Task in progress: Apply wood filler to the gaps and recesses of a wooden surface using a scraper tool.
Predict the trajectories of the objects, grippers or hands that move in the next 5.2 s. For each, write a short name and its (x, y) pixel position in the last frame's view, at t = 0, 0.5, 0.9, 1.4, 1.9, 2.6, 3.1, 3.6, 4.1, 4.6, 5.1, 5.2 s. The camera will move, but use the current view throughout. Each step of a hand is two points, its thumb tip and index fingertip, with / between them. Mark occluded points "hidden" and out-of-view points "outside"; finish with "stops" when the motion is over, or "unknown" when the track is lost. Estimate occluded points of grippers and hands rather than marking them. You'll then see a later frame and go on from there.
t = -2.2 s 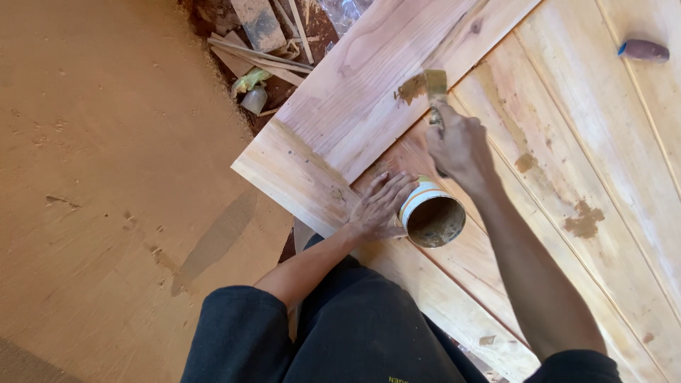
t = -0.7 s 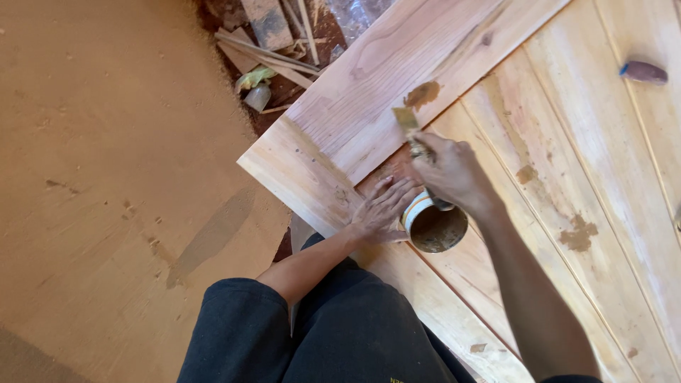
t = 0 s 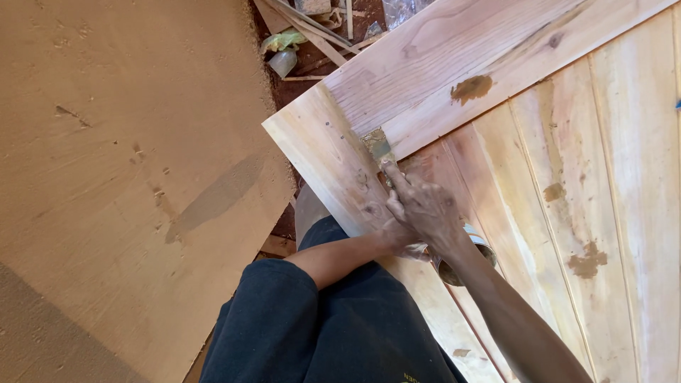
metal putty scraper: (387, 166) (393, 161) (401, 157) (408, 151) (422, 141) (436, 129) (445, 128) (457, 122) (462, 115) (421, 132) (371, 169) (379, 164)
left hand: (426, 261)/(442, 233) (425, 264)/(442, 233) (426, 263)/(438, 233) (430, 262)/(450, 228) (429, 261)/(456, 225) (437, 270)/(460, 220) (437, 268)/(458, 220) (437, 268)/(457, 221) (436, 269)/(458, 220) (427, 260)/(458, 220) (429, 262)/(447, 222) (428, 261)/(443, 221)
right hand: (396, 194)/(387, 165) (400, 188)/(390, 158) (408, 185)/(401, 158) (419, 179)/(411, 154) (429, 170)/(424, 140) (441, 160)/(436, 130) (450, 161)/(447, 136) (460, 153)/(458, 125) (462, 150)/(461, 119) (405, 154)/(413, 125) (362, 188)/(368, 161) (366, 177)/(373, 151)

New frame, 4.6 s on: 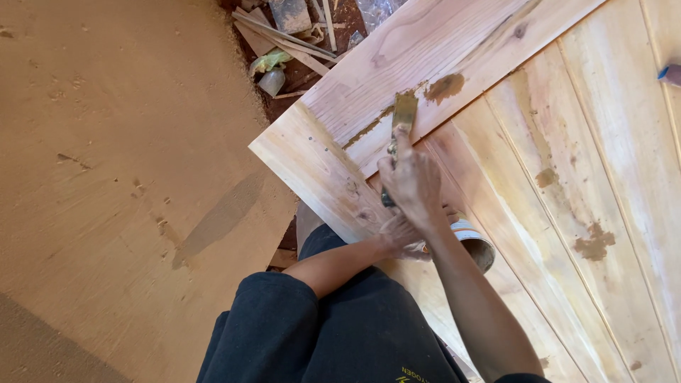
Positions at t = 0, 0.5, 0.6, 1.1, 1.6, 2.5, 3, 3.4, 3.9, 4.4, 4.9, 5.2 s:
metal putty scraper: (400, 136) (356, 178) (363, 173) (348, 191) (447, 114) (447, 119) (459, 106) (454, 114) (472, 95) (462, 102) (448, 106) (419, 133)
left hand: (430, 259)/(454, 217) (431, 262)/(443, 219) (429, 261)/(439, 219) (427, 265)/(430, 225) (437, 270)/(454, 217) (437, 268)/(455, 217) (434, 262)/(453, 218) (434, 263)/(453, 218) (430, 262)/(453, 219) (430, 263)/(454, 218) (440, 264)/(454, 217) (427, 263)/(437, 229)
right hand: (387, 159)/(393, 131) (348, 198)/(353, 170) (351, 186)/(356, 160) (339, 209)/(344, 180) (466, 145)/(450, 113) (463, 148)/(452, 120) (472, 140)/(463, 106) (464, 148)/(457, 117) (479, 130)/(472, 99) (470, 136)/(462, 116) (442, 137)/(439, 109) (410, 159)/(412, 133)

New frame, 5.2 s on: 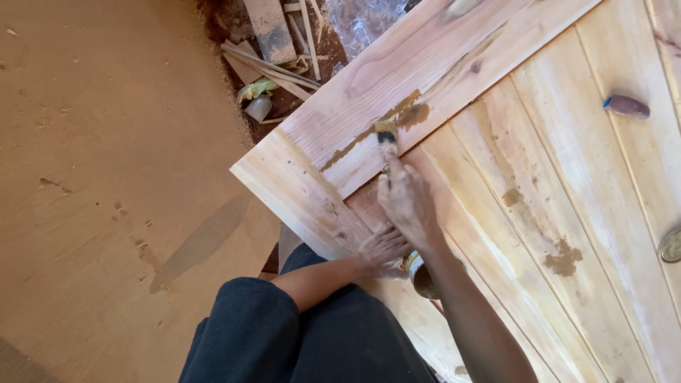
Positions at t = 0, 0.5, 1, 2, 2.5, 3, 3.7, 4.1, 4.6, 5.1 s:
metal putty scraper: (388, 155) (362, 170) (340, 188) (490, 114) (508, 96) (503, 115) (469, 97) (481, 102) (483, 94) (481, 88)
left hand: (404, 280)/(413, 247) (404, 276)/(399, 250) (408, 281)/(411, 239) (410, 274)/(433, 230) (453, 227)/(465, 200) (458, 237)/(461, 199) (458, 243)/(461, 203) (457, 247)/(461, 203) (459, 241)/(462, 202) (458, 240)/(462, 200)
right hand: (381, 180)/(383, 155) (354, 194)/(356, 169) (330, 212)/(337, 185) (491, 147)/(491, 116) (509, 127)/(509, 99) (504, 142)/(508, 114) (480, 122)/(472, 95) (499, 128)/(493, 106) (501, 119)/(493, 91) (495, 115)/(489, 90)

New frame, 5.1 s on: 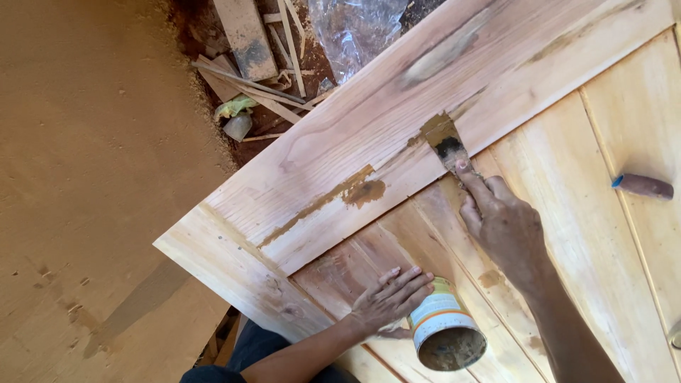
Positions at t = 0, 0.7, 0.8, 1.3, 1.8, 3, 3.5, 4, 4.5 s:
metal putty scraper: (455, 160) (466, 164) (471, 175) (422, 167) (428, 168) (457, 160) (396, 201) (411, 204) (402, 192)
left hand: (422, 332)/(430, 283) (425, 335)/(431, 281) (425, 336)/(431, 282) (421, 338)/(426, 283) (421, 347)/(428, 283) (420, 346)/(428, 282) (419, 328)/(419, 283) (422, 344)/(427, 282) (422, 339)/(428, 277)
right hand: (471, 196)/(465, 165) (475, 202)/(475, 168) (480, 215)/(483, 179) (403, 202)/(418, 159) (406, 200)/(419, 160) (446, 196)/(454, 153) (380, 227)/(391, 187) (399, 240)/(403, 195) (378, 213)/(393, 187)

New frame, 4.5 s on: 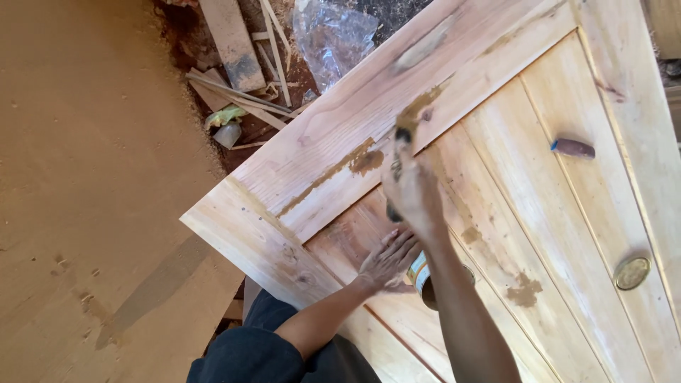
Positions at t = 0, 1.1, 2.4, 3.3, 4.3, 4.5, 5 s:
metal putty scraper: (401, 155) (459, 317) (468, 345) (428, 145) (426, 147) (419, 155) (425, 152)
right hand: (384, 172)/(392, 154) (449, 336)/(453, 317) (481, 357)/(464, 332) (439, 171)/(432, 156) (439, 175)/(429, 153) (431, 183)/(421, 163) (435, 184)/(427, 161)

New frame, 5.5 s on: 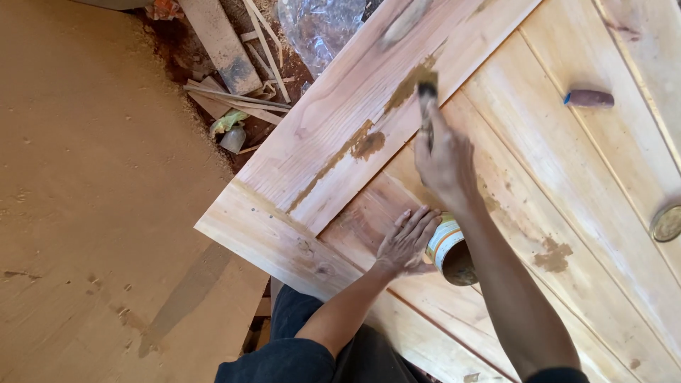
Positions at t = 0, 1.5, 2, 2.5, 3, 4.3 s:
metal putty scraper: (428, 107) (463, 86) (465, 72) (446, 82) (446, 73) (398, 126)
right hand: (421, 133)/(425, 102) (477, 117)/(467, 88) (477, 105)/(467, 73) (445, 118)/(447, 84) (430, 100)/(432, 74) (387, 151)/(393, 121)

